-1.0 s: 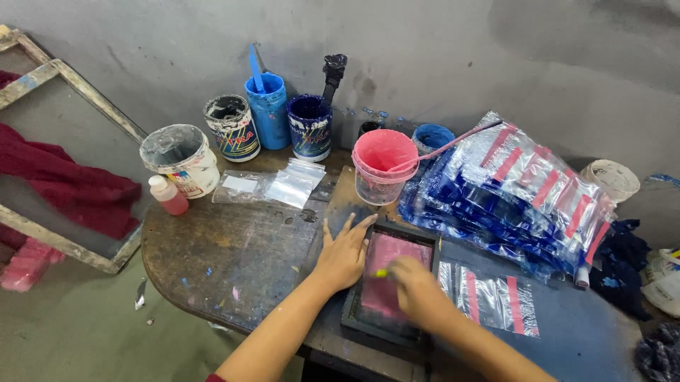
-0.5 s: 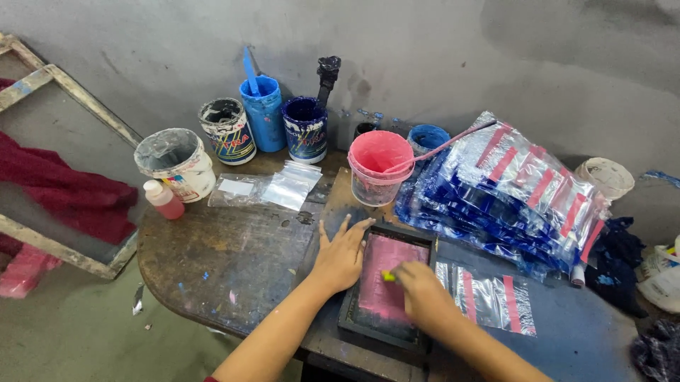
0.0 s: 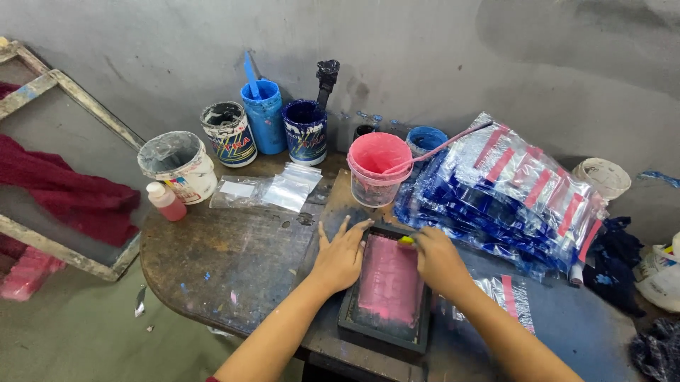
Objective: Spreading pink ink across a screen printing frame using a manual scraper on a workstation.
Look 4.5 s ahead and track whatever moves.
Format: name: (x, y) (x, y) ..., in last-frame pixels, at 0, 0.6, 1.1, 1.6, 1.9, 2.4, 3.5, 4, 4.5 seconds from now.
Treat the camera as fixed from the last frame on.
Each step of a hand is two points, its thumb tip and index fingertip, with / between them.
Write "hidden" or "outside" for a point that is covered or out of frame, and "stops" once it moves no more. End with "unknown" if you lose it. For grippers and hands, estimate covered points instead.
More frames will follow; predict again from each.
yellow scraper: (407, 241) (397, 303) (407, 257) (400, 303) (399, 235) (285, 212) stops
black screen printing frame with pink ink: (388, 289) (388, 289) (388, 289) (388, 289) (388, 289) (389, 288) (383, 284) (364, 268) (313, 257)
clear plastic sheet with pink stripes: (493, 299) (493, 299) (493, 299) (493, 299) (493, 299) (493, 299) (478, 296) (459, 294) (449, 286)
left hand: (360, 242)/(371, 222) (361, 242)/(370, 223) (362, 241)/(369, 224) (364, 240)/(371, 223) (365, 243)/(371, 221) (361, 262)/(338, 273) (354, 267)/(334, 276) (335, 253)/(316, 265) (285, 242)/(269, 257)
right hand: (419, 247)/(410, 240) (420, 314)/(401, 303) (427, 270)/(410, 257) (419, 307)/(406, 305) (406, 230)/(401, 230) (453, 226)/(442, 217) (529, 314)/(514, 303) (532, 312)/(518, 304) (464, 313)/(448, 296)

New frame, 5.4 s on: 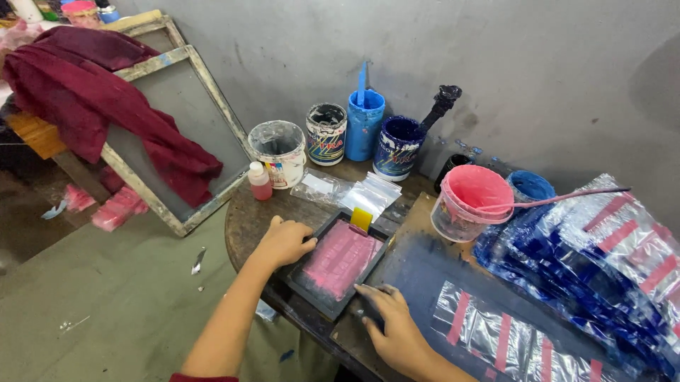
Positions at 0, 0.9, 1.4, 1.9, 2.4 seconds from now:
clear plastic sheet with pink stripes: (521, 348) (521, 348) (522, 356) (574, 352) outside
left hand: (313, 238)/(299, 248) (430, 277)/(436, 267) (440, 279)/(439, 284) (489, 275)/(485, 273) (621, 228)/(634, 234)
right hand: (367, 319)/(356, 288) (628, 378)/(614, 360) (615, 381)/(605, 370) outside outside

